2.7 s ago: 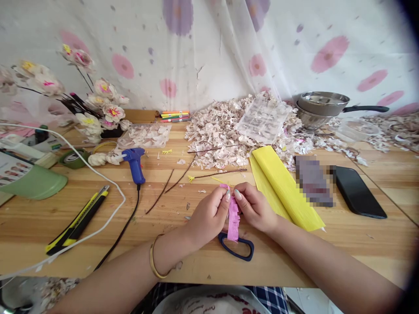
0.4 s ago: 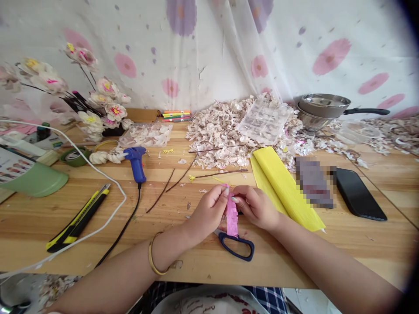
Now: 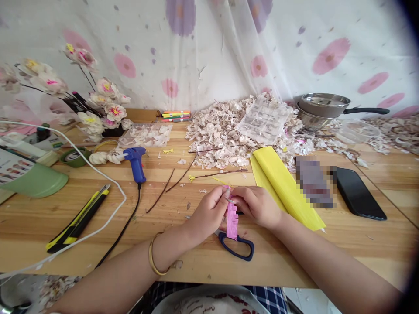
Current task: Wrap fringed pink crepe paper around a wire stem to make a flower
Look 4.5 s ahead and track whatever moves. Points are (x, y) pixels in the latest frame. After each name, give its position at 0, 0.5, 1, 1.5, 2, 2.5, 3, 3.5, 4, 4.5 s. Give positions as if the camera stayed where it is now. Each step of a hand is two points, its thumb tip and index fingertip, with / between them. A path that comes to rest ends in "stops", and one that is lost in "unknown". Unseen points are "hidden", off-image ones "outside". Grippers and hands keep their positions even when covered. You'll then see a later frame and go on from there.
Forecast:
left hand: (232, 190)/(232, 200) (230, 193)/(231, 200) (231, 194)/(230, 204) (231, 195)/(231, 206) (233, 196)/(234, 208) (233, 196)/(232, 209) (236, 194)/(232, 207) stops
right hand: (233, 200)/(230, 197) (233, 202)/(230, 200) (235, 205)/(230, 201) (233, 207)/(231, 203) (235, 210)/(231, 205) (233, 209)/(230, 205) (233, 204)/(231, 204) (234, 200)/(232, 202) (234, 199)/(233, 203) (235, 194)/(240, 209)

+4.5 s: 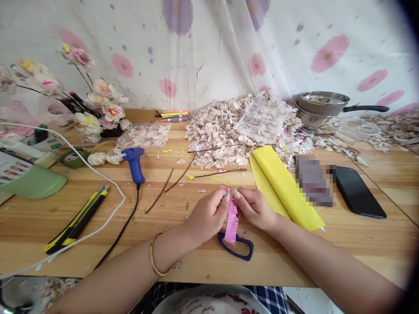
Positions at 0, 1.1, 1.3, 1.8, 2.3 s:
right hand: (233, 193)/(238, 208) (230, 201)/(229, 201) (231, 200)/(232, 204) (227, 188)/(232, 205) (232, 188)/(237, 202)

